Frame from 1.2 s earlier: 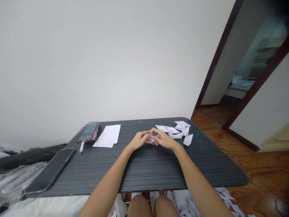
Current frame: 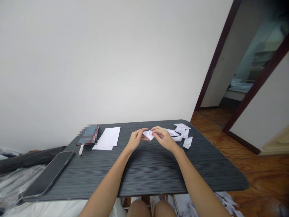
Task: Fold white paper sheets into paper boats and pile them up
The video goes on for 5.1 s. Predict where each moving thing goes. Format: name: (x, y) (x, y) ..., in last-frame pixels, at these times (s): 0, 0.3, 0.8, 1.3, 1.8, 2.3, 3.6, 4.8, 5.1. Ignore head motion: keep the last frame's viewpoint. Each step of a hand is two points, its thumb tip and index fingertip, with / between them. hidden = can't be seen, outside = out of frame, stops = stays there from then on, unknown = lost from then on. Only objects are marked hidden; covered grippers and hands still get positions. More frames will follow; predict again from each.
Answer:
white folded paper boat: (149, 135) (150, 136) (150, 136) (149, 136) (150, 136) (149, 141) (148, 141) (150, 134) (149, 135)
left hand: (143, 131)/(148, 130) (145, 133)/(148, 133) (148, 139)/(148, 138) (144, 133)/(147, 134) (146, 135)/(149, 133) (148, 137)/(151, 137) (147, 141)/(145, 143) (151, 138)/(149, 128) (150, 136)/(150, 130)
right hand: (154, 134)/(152, 135) (153, 139)/(154, 137) (153, 139)/(154, 139) (153, 136)/(150, 136) (152, 134)/(150, 133) (151, 139)/(150, 139) (150, 145)/(146, 146) (151, 136)/(154, 134) (152, 136)/(152, 133)

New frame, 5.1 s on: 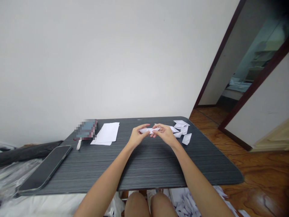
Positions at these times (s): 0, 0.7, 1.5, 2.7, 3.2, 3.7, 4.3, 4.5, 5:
white folded paper boat: (149, 130) (151, 132) (153, 129) (153, 129) (156, 129) (162, 129) (164, 130) (170, 129) (170, 129)
white paper sheet: (108, 132) (108, 132) (108, 132) (108, 132) (108, 132) (108, 132) (110, 131) (112, 122) (138, 141)
left hand: (150, 132)/(150, 126) (150, 131)/(151, 131) (150, 131)/(148, 132) (144, 128)/(145, 130) (135, 128)/(138, 126) (119, 132)/(116, 132) (115, 130)/(114, 131) (115, 123)/(115, 125) (146, 136)/(142, 139)
right hand: (153, 131)/(153, 129) (152, 131)/(152, 133) (154, 128)/(154, 133) (155, 128)/(153, 133) (160, 127)/(159, 132) (168, 128)/(167, 127) (170, 124)/(169, 121) (168, 125)/(166, 122) (150, 137)/(145, 129)

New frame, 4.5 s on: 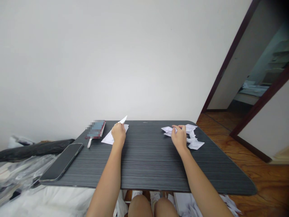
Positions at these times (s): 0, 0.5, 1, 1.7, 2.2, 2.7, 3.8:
white paper sheet: (121, 124) (144, 142) (147, 141) (148, 143) (150, 139) (151, 141) (155, 142)
left hand: (123, 124)/(122, 126) (152, 139)/(148, 141) (149, 139)/(149, 138) (150, 134)/(150, 134) (151, 131)/(149, 132) (151, 130)/(151, 132) (153, 131)/(152, 135)
right hand: (174, 128)/(172, 126) (156, 139)/(151, 132) (156, 139)/(154, 139) (154, 138)/(153, 140) (156, 135)/(154, 135) (157, 135)/(155, 136) (158, 132)/(160, 137)

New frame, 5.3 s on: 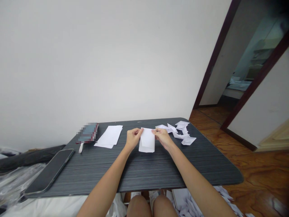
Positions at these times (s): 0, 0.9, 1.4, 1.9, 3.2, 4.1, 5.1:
white paper sheet: (147, 140) (141, 134) (137, 130) (142, 134) (151, 132) (154, 133) (157, 144)
left hand: (143, 130)/(141, 136) (135, 126)/(135, 132) (128, 124)/(130, 128) (145, 133)/(150, 129) (144, 130)/(145, 130) (147, 130)/(150, 137) (154, 141)/(152, 149)
right hand: (152, 130)/(154, 133) (146, 139)/(146, 142) (150, 130)/(147, 136) (150, 134)/(148, 137) (153, 131)/(151, 128) (158, 131)/(154, 130) (151, 137)/(151, 141)

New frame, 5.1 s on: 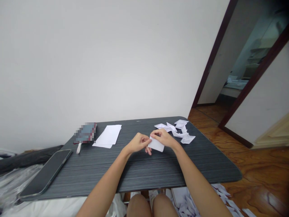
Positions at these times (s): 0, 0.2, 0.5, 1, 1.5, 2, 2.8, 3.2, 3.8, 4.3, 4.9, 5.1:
white paper sheet: (156, 143) (154, 141) (150, 142) (143, 132) (150, 132) (149, 131) (151, 134) (148, 133) (150, 133) (150, 136) (152, 139) (152, 139)
left hand: (153, 140)/(151, 148) (151, 138)/(150, 145) (149, 134)/(149, 142) (137, 126)/(139, 133) (147, 136)/(149, 132) (145, 132)/(146, 132) (148, 133)/(147, 127) (145, 132)/(144, 125) (145, 134)/(148, 130) (145, 135)/(144, 142) (145, 133)/(146, 140) (146, 135)/(147, 138)
right hand: (151, 136)/(151, 140) (152, 135)/(151, 138) (149, 136)/(149, 140) (152, 128)/(150, 132) (153, 128)/(153, 130) (150, 134)/(149, 127) (151, 130)/(155, 132) (151, 130)/(155, 121) (152, 132)/(151, 128) (151, 134)/(151, 136) (152, 135)/(147, 133) (153, 136)/(148, 134)

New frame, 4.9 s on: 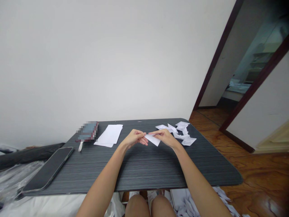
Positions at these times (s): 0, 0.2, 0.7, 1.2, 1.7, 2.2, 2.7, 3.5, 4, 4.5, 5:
white paper sheet: (153, 139) (154, 140) (153, 141) (153, 140) (152, 142) (153, 137) (150, 135) stops
left hand: (147, 133)/(148, 140) (147, 135)/(148, 139) (148, 136)/(148, 139) (150, 136)/(149, 139) (151, 138)/(147, 144) (141, 127)/(144, 127) (146, 131)/(147, 130) (146, 131)/(148, 128) (147, 132)/(147, 129) (147, 132)/(145, 128) (147, 132)/(145, 129)
right hand: (153, 136)/(149, 134) (154, 137)/(149, 135) (154, 139)/(149, 139) (153, 138)/(149, 133) (151, 138)/(149, 140) (154, 133)/(151, 135) (150, 134)/(150, 132) (150, 133)/(150, 131) (150, 133)/(151, 132) (149, 133)/(149, 132) (149, 133)/(149, 133)

